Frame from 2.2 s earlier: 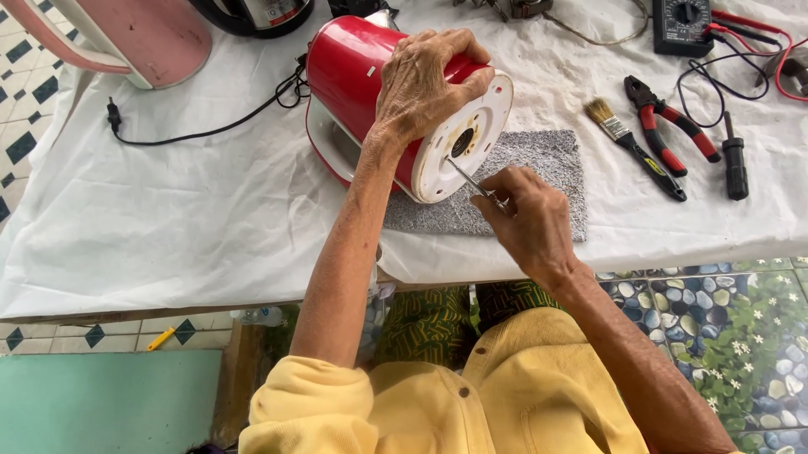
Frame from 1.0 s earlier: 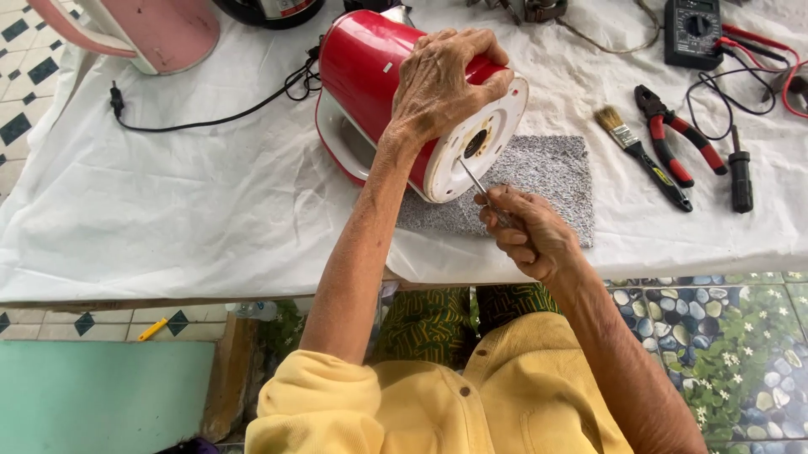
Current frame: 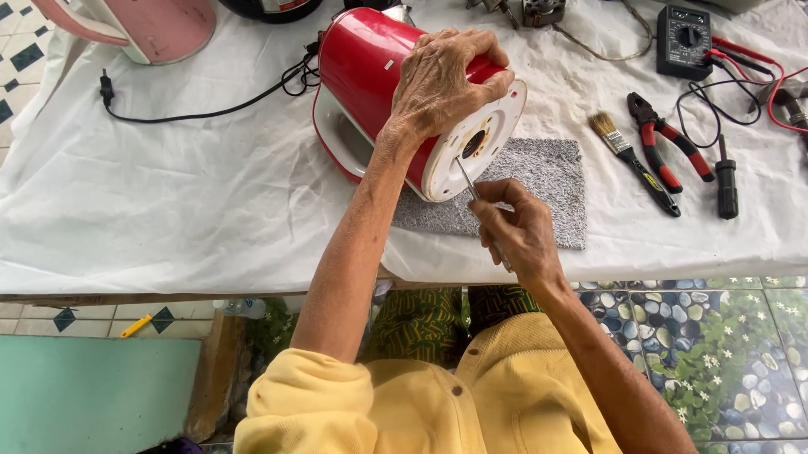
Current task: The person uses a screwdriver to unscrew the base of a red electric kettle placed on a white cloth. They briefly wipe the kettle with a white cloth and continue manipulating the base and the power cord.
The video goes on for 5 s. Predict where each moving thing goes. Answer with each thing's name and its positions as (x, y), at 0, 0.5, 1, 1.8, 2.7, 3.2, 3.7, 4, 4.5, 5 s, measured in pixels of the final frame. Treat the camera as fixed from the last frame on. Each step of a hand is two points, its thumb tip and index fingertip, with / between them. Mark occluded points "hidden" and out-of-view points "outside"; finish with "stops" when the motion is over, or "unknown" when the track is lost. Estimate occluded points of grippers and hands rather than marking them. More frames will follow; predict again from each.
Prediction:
red electric kettle: (412, 107) (412, 109) (408, 110) (411, 110) (411, 110) (414, 109) (418, 111) (419, 113) (422, 111) (428, 112)
thin metal screwdriver: (481, 204) (489, 191) (487, 200) (489, 201) (490, 201) (485, 205) (493, 204) (492, 192) (484, 209) (529, 179)
right hand: (474, 206)/(475, 199) (490, 203)/(480, 181) (489, 200)/(481, 189) (478, 214)/(488, 190) (489, 203)/(489, 197) (490, 198)/(476, 198) (485, 212)/(489, 192) (502, 209)/(487, 177) (491, 212)/(480, 198) (530, 189)/(526, 169)

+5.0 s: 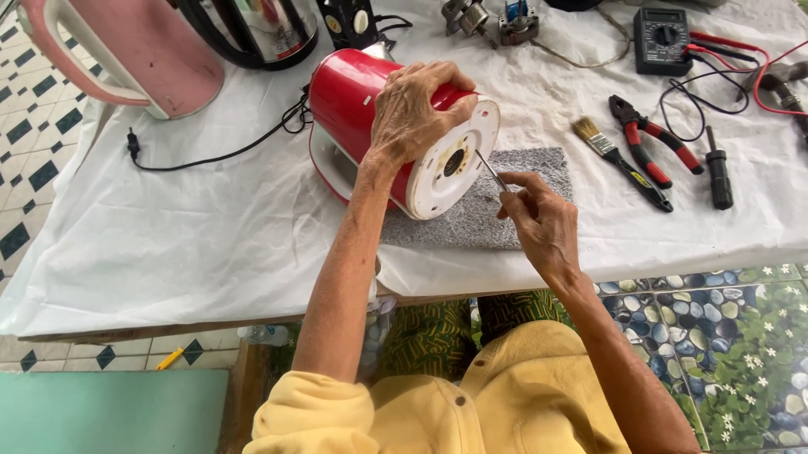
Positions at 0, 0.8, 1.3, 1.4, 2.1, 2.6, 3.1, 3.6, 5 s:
right hand: (506, 196)/(500, 178) (500, 182)/(498, 162) (501, 181)/(496, 161) (501, 180)/(495, 160) (500, 181)/(491, 161) stops

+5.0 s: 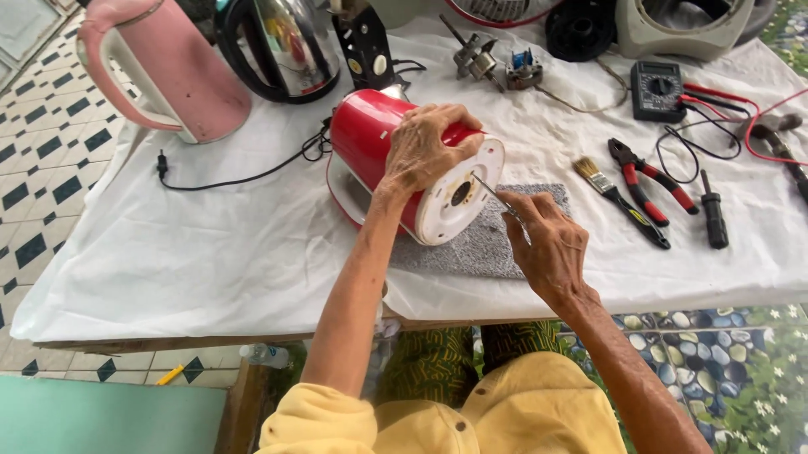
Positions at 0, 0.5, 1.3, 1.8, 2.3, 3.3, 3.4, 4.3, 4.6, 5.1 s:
thin metal screwdriver: (505, 204) (507, 203) (505, 204) (504, 205) (504, 204) (510, 200) (512, 199) (513, 188) (511, 197) (503, 202)
right hand: (508, 216)/(498, 196) (514, 217)/(502, 199) (510, 212)/(502, 196) (509, 213)/(501, 197) (509, 204)/(497, 195) (502, 204)/(502, 193) (501, 207)/(514, 183) (508, 188)/(521, 191) (498, 213)/(509, 189) (502, 199)/(504, 205)

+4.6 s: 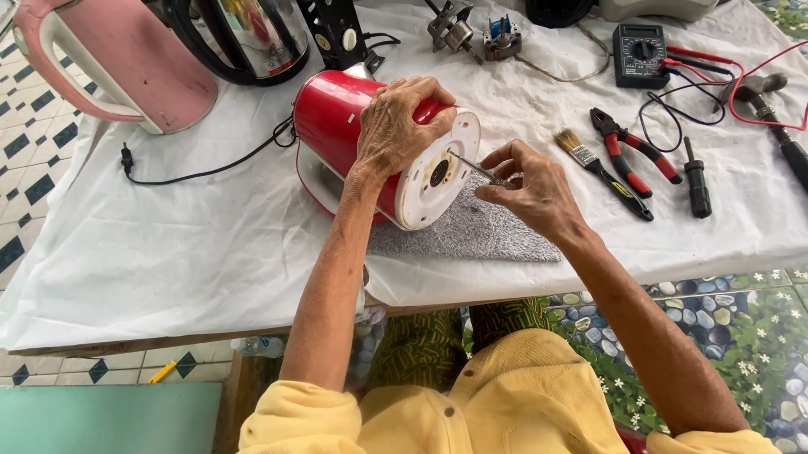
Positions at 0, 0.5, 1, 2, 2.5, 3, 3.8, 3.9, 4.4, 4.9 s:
right hand: (477, 194)/(487, 168) (480, 179)/(483, 185) (476, 175)/(486, 180) (478, 164)/(491, 175) (479, 171)/(486, 167) (474, 171)/(477, 176) (473, 168)/(470, 178) (472, 171)/(472, 177) (473, 167)/(477, 170) (470, 157)/(486, 163)

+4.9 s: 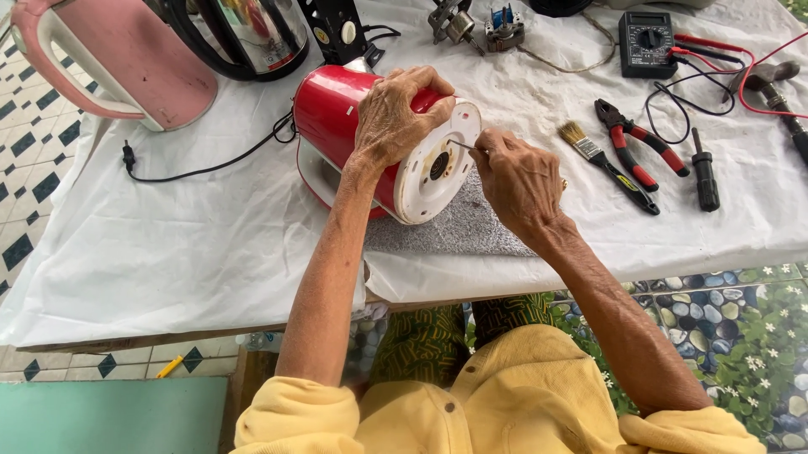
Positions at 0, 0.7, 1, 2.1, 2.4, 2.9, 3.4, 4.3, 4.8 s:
thin metal screwdriver: (489, 154) (481, 124) (482, 125) (475, 176) (475, 177) (476, 175) (473, 181) (528, 162) (539, 177)
left hand: (449, 105)/(444, 104) (449, 103)/(442, 104) (449, 104)/(443, 102) (450, 105)/(449, 97) (450, 106)/(448, 98) (447, 103)/(444, 101) (446, 104)/(444, 101) (452, 101)/(448, 101) (447, 88)/(441, 102)
right hand: (471, 148)/(487, 154) (465, 117)/(483, 119) (474, 126)/(475, 124) (471, 177)/(469, 165) (469, 177)/(467, 167) (468, 174)/(470, 168) (465, 177)/(463, 177) (525, 166)/(522, 160) (521, 174)/(521, 169)

